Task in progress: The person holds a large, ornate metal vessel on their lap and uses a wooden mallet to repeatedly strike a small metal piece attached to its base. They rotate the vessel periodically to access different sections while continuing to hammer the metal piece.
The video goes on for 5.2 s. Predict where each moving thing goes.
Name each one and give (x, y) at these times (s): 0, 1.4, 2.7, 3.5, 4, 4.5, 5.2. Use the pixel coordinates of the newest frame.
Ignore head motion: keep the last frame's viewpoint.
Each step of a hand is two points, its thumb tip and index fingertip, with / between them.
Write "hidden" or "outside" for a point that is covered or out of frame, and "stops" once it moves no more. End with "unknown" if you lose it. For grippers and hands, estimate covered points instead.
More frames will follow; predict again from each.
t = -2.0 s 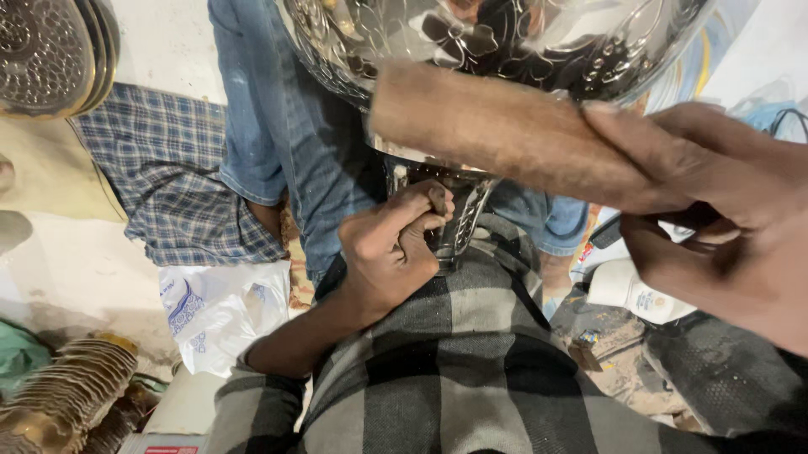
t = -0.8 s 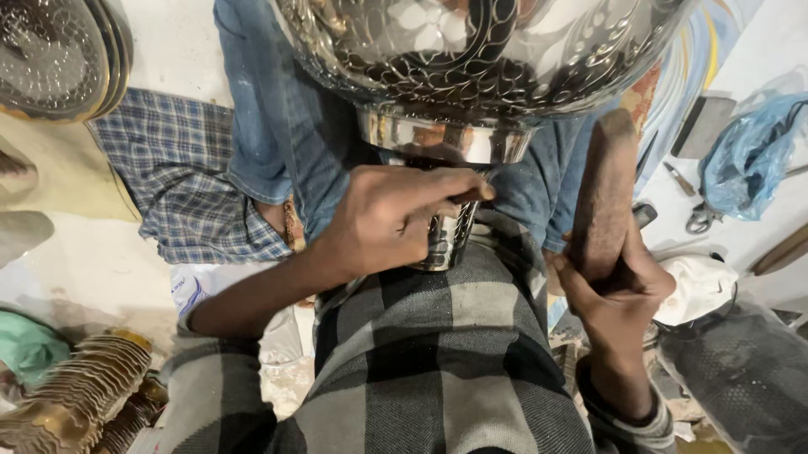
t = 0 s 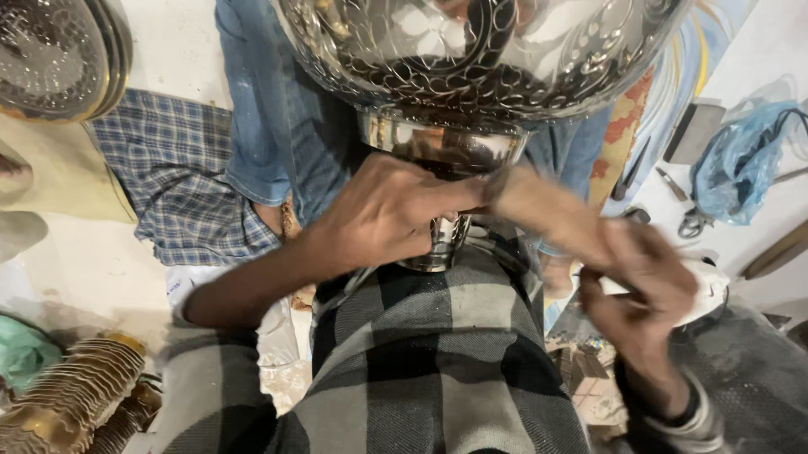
wooden mallet stick: (568, 227) (460, 170) (591, 132) (552, 202) (541, 227) (537, 276) (708, 194)
small metal chisel: (470, 208) hidden (467, 190) (501, 196) (506, 222) (493, 245) (487, 192)
left hand: (430, 205)/(489, 180) (405, 198)/(415, 193) (425, 219)/(452, 180) (424, 204)/(495, 178) (464, 168)/(516, 196) (446, 220)/(511, 238) (431, 189)/(487, 178)
right hand: (595, 264)/(613, 236) (586, 203)/(510, 131) (613, 216)/(594, 159) (519, 251)/(557, 211) (519, 266)/(561, 231) (533, 278)/(565, 268) (606, 241)/(624, 221)

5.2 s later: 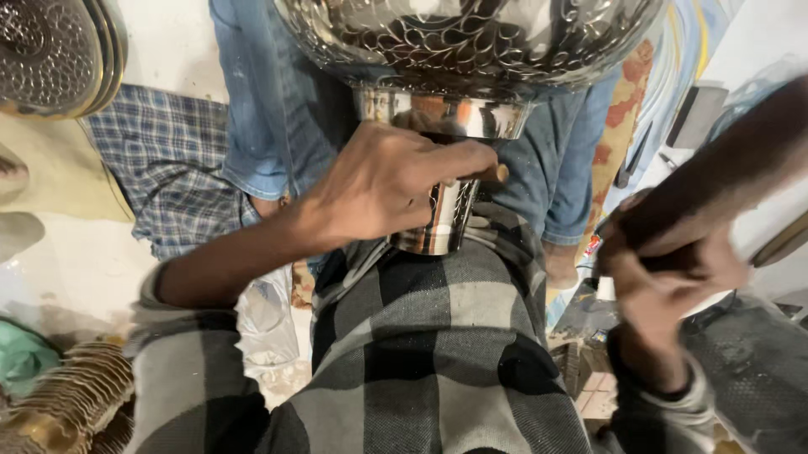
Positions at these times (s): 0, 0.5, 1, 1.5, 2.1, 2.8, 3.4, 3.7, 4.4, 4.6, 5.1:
wooden mallet stick: (720, 170) (526, 119) (491, 109) (455, 91) (480, 68) (663, 152) (712, 184) (704, 233) (606, 235) (604, 259) (583, 282)
small metal chisel: (487, 174) (437, 169) (429, 167) (430, 163) (446, 153) (446, 161) (508, 173) (508, 196) (511, 218) (503, 227) (498, 232)
large ornate metal vessel: (461, 63) (461, 63) (461, 63) (461, 63) (461, 63) (483, 31) (488, 50) stops
left hand: (429, 173)/(487, 159) (412, 171)/(428, 140) (416, 162)/(423, 157) (412, 164)/(418, 146) (419, 168)/(432, 141) (444, 154)/(464, 133) (450, 144)/(524, 161) (478, 162)/(521, 183) (471, 159)/(477, 172) (463, 175)/(483, 198) (463, 179)/(473, 189)
right hand: (613, 226)/(631, 203) (635, 169)/(584, 66) (639, 143)/(565, 78) (617, 157)/(541, 71) (608, 140)/(553, 21) (544, 204)/(570, 180) (573, 233)/(605, 233) (578, 248)/(601, 255) (549, 232)/(568, 236) (557, 220)/(578, 218) (561, 199)/(577, 206)

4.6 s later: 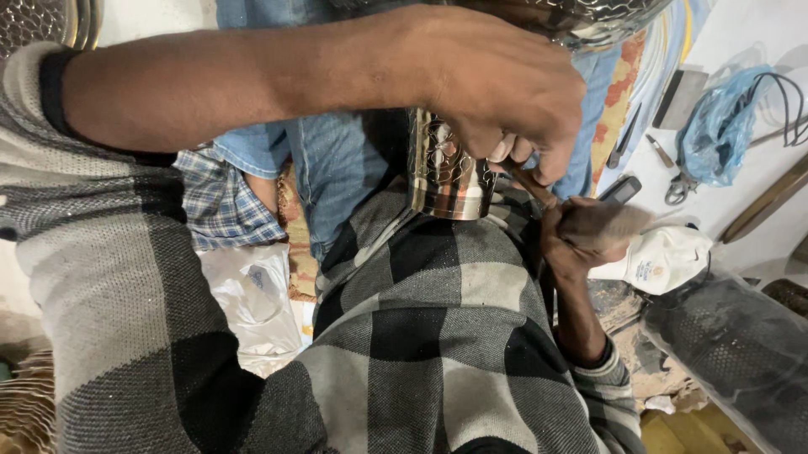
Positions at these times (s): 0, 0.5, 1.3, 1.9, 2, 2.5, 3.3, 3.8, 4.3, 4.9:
wooden mallet stick: (603, 227) (588, 249) (574, 197) (753, 121) (762, 63) outside outside (731, 38) (675, 199) (602, 184)
small metal chisel: (530, 184) (524, 190) (529, 170) (504, 108) (503, 105) (457, 86) (475, 92) (503, 95) (520, 148) (507, 170)
large ornate metal vessel: (518, 18) (518, 18) (518, 18) (518, 18) (518, 18) (518, 18) outside outside stops
left hand: (488, 134)/(511, 155) (487, 139)/(501, 146) (479, 131)/(515, 148) (442, 111)/(498, 87) (447, 114)/(497, 79) (437, 98)/(454, 75) (462, 99)/(480, 79) (449, 111)/(506, 67) (513, 91)/(543, 140) (494, 133)/(542, 171)
right hand: (558, 192)/(578, 189) (564, 170)/(580, 176) (563, 178)/(570, 189) (658, 131)/(691, 131) (654, 140)/(677, 128) (690, 72)/(702, 46) (581, 103)/(593, 87) (598, 151)/(626, 129) (576, 179)/(585, 187) (539, 191)/(557, 209)

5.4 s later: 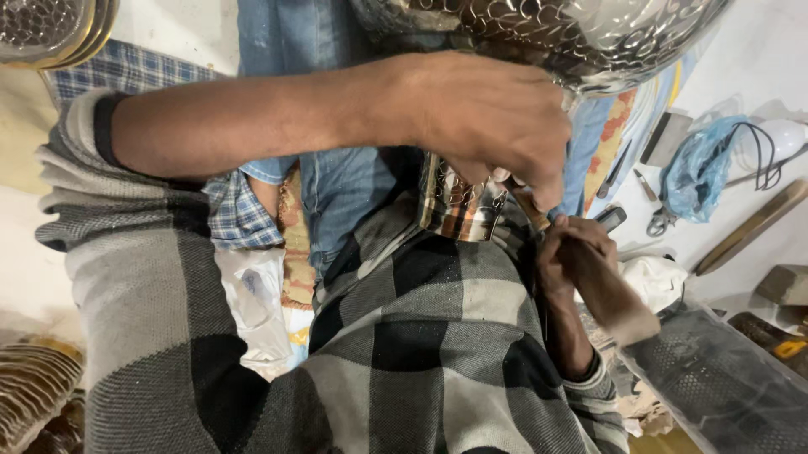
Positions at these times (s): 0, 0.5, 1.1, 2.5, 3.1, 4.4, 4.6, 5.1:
wooden mallet stick: (606, 288) (588, 230) (727, 195) (601, 177) (628, 196) (672, 225) (676, 221) (684, 121)
small metal chisel: (530, 208) (536, 199) (529, 151) (505, 156) (548, 168) (539, 151) (532, 162) (489, 151)
left hand: (510, 171)/(545, 204) (502, 151)/(518, 165) (485, 122)/(539, 134) (498, 127)/(548, 130) (516, 113)/(542, 144) (502, 116)/(541, 135) (502, 131)/(535, 141) (490, 174)/(496, 140)
right hand: (565, 194)/(573, 207) (559, 209)/(573, 214) (632, 205)/(641, 220) (633, 213)/(645, 194) (585, 214)/(602, 218) (630, 215)/(637, 234) (638, 213)/(650, 212) (568, 199)/(595, 166)

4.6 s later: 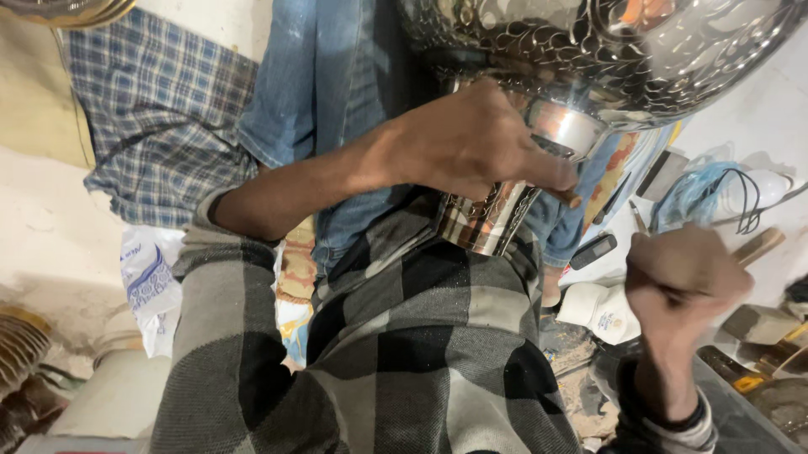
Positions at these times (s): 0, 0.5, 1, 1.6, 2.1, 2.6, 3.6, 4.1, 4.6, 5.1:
wooden mallet stick: (675, 262) (697, 175) (577, 144) (655, 139) (591, 246) (552, 258) (557, 286) (546, 273) (570, 189) (595, 193)
small metal chisel: (561, 195) (523, 180) (522, 195) (524, 201) (547, 223) (547, 237) (536, 249) (520, 238) (514, 192) (529, 196)
large ornate metal vessel: (574, 69) (571, 80) (553, 95) stops
left hand: (537, 163)/(565, 176) (522, 202)/(531, 171) (502, 196)/(518, 190) (492, 209)/(528, 186) (514, 214)/(552, 197) (497, 208)/(559, 220) (490, 205)/(553, 228) (484, 208)/(534, 217) (508, 199)/(520, 174) (488, 198)/(511, 190)
right hand: (641, 251)/(652, 251) (582, 231)/(611, 204) (635, 224)/(661, 159) (671, 236)/(690, 146) (602, 287)/(627, 240) (540, 301)/(576, 264) (551, 302)/(585, 288) (559, 315)/(589, 297) (573, 258)/(616, 209) (660, 243)/(656, 185)

